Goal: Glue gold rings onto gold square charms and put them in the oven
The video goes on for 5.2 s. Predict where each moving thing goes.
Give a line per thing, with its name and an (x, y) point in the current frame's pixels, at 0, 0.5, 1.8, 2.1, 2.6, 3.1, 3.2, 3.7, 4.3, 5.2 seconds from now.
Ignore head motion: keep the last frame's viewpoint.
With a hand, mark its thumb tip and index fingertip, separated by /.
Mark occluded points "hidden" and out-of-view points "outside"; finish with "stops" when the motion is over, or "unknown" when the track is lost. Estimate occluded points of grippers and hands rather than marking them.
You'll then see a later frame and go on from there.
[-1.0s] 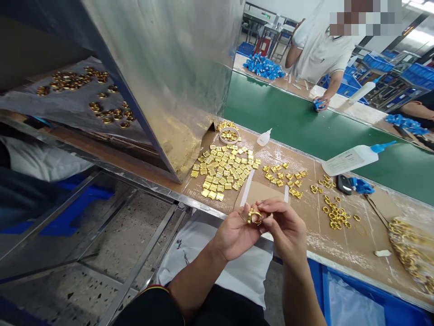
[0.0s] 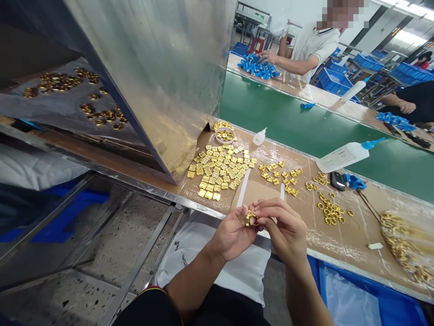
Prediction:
gold square charm with ring: (251, 219) (247, 216) (243, 204) (246, 209) (256, 214) (263, 216) (284, 211) (282, 189) (282, 185) (282, 185)
gold square charm: (201, 193) (201, 193) (201, 193) (201, 193) (201, 193) (201, 193) (201, 193) (201, 193) (219, 197) (247, 203)
left hand: (254, 201)/(254, 212) (251, 198)/(250, 212) (242, 190)/(243, 210) (241, 207)/(244, 213) (255, 224)/(255, 212) (254, 225)/(253, 211) (242, 214)/(243, 207) (192, 217)/(192, 223) (202, 197)/(207, 199) (253, 207)/(250, 199)
right hand: (258, 214)/(252, 219) (256, 209)/(249, 216) (254, 211)/(255, 209) (251, 221)/(254, 211) (258, 221)/(260, 216) (265, 223)/(265, 218) (285, 215)/(285, 211) (281, 188)/(282, 192) (286, 212)/(286, 212) (269, 217)/(265, 212)

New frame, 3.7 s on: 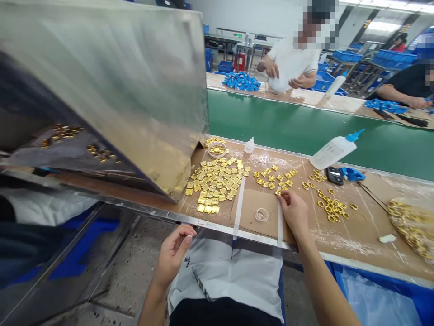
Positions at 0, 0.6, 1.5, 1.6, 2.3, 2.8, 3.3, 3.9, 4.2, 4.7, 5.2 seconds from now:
gold square charm: (201, 208) (218, 209) (245, 211) (246, 213) (246, 219) (247, 222) stops
thin glue applicator stick: hidden hidden (266, 217) (264, 216) (267, 212) (269, 214) (256, 219) stops
left hand: (192, 232)/(194, 238) (202, 211)/(206, 213) (250, 214)/(247, 207) (251, 215)/(248, 209) (248, 224)/(248, 217) (251, 227)/(250, 220) stops
right hand: (277, 191)/(279, 195) (285, 214)/(287, 215) (267, 222)/(263, 218) (266, 218)/(259, 217) (271, 211)/(266, 213) (275, 210)/(270, 212) (260, 216)/(255, 218) (257, 218)/(253, 219) stops

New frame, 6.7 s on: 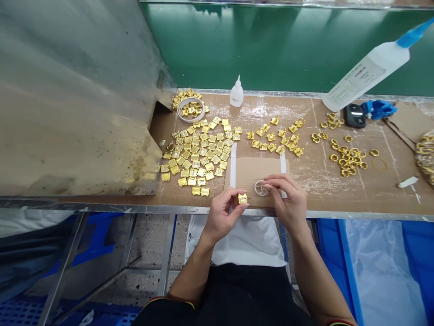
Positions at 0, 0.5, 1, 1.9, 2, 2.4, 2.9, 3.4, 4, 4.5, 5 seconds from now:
thin glue applicator stick: (265, 186) (257, 198) (253, 199) stops
right hand: (267, 182)/(261, 186) (265, 194)/(261, 197) (257, 197)/(252, 200) (255, 197)/(251, 201) (256, 197)/(251, 201) (257, 196)/(252, 200) (257, 196)/(253, 200) (259, 194)/(254, 199) (260, 194)/(253, 200) (260, 195)/(253, 202) (257, 195)/(250, 202)

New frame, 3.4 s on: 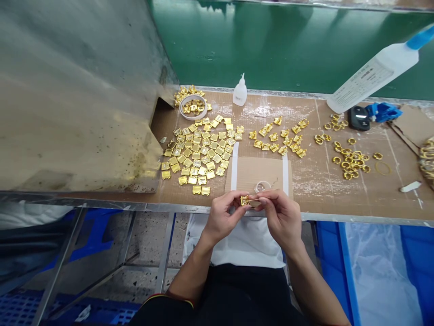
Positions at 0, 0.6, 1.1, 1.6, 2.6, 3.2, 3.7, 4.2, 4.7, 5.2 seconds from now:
gold square charm: (245, 200) (244, 200) (244, 199) (245, 200) (244, 199) (243, 200) (243, 199) (232, 216) (145, 288) outside
thin glue applicator stick: (256, 200) (255, 199) (254, 199) (253, 199) (252, 200) (252, 200) (270, 192) hidden hidden hidden
left hand: (250, 205)/(250, 196) (250, 204)/(250, 196) (250, 204)/(250, 196) (250, 204)/(250, 196) (250, 204)/(250, 196) (250, 204)/(250, 196) (248, 204)/(247, 196) (239, 223)/(237, 211) (149, 302)/(159, 269) outside/(90, 309)
right hand: (261, 195)/(256, 200) (262, 195)/(255, 201) (261, 196)/(254, 203) (258, 196)/(251, 202) (258, 197)/(251, 203) (256, 197)/(250, 202) (274, 190)/(266, 192) (279, 199)/(279, 188) (139, 291)/(140, 288) unknown

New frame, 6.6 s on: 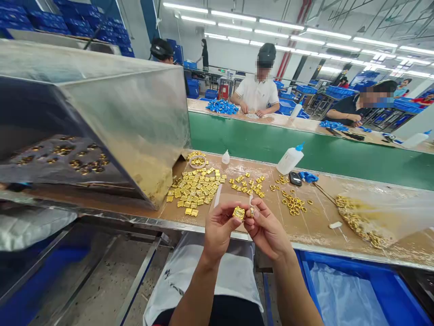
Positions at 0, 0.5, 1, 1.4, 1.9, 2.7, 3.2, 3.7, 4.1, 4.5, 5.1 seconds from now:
gold square charm: (239, 214) (221, 210) (216, 208) (216, 209) (218, 210) (222, 211) (224, 210) (224, 212) (223, 212) stops
gold ring: (252, 212) (228, 209) (220, 206) (225, 206) (226, 208) (233, 203) (228, 206) (225, 209) stops
left hand: (242, 217)/(239, 204) (222, 213)/(222, 204) (219, 210)/(217, 202) (219, 213)/(217, 204) (221, 214)/(220, 204) (226, 214)/(225, 205) (227, 214)/(227, 205) (228, 214)/(228, 206) (227, 213)/(228, 207) (227, 215)/(228, 208) (224, 213)/(224, 206)
right hand: (251, 210)/(250, 205) (228, 206)/(231, 204) (220, 205)/(223, 203) (225, 209)/(226, 201) (224, 212)/(225, 203) (229, 203)/(230, 207) (227, 206)/(226, 205) (222, 208)/(225, 209) (222, 208)/(223, 216) stops

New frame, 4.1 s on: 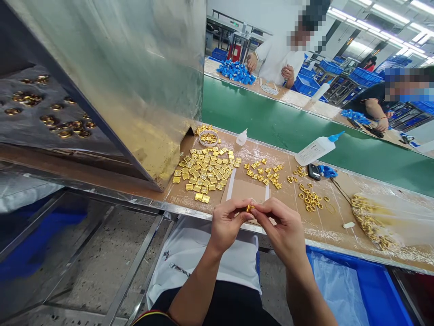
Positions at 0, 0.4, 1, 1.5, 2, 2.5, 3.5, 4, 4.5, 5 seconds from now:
gold square charm: (249, 209) (248, 209) (246, 208) (246, 207) (251, 209) (252, 209) (242, 213) (245, 221) (248, 223) (246, 218)
gold ring: (251, 207) (251, 209) (249, 206) (249, 206) (255, 211) (255, 211) (247, 214) (250, 221) (252, 223) (250, 219)
left hand: (256, 213)/(254, 203) (257, 215)/(253, 205) (254, 212)/(251, 202) (254, 212)/(250, 203) (251, 208)/(252, 201) (253, 204)/(259, 209) (245, 207)/(245, 218) (252, 215)/(251, 222) (254, 218)/(253, 221) (250, 210)/(252, 213)
right hand: (251, 207)/(250, 215) (251, 208)/(249, 212) (250, 207)/(249, 214) (250, 207)/(251, 217) (264, 212)/(258, 203) (256, 213)/(252, 209) (255, 210)/(248, 209) (255, 219)/(247, 218) (256, 218)/(249, 218) (255, 215)/(246, 216)

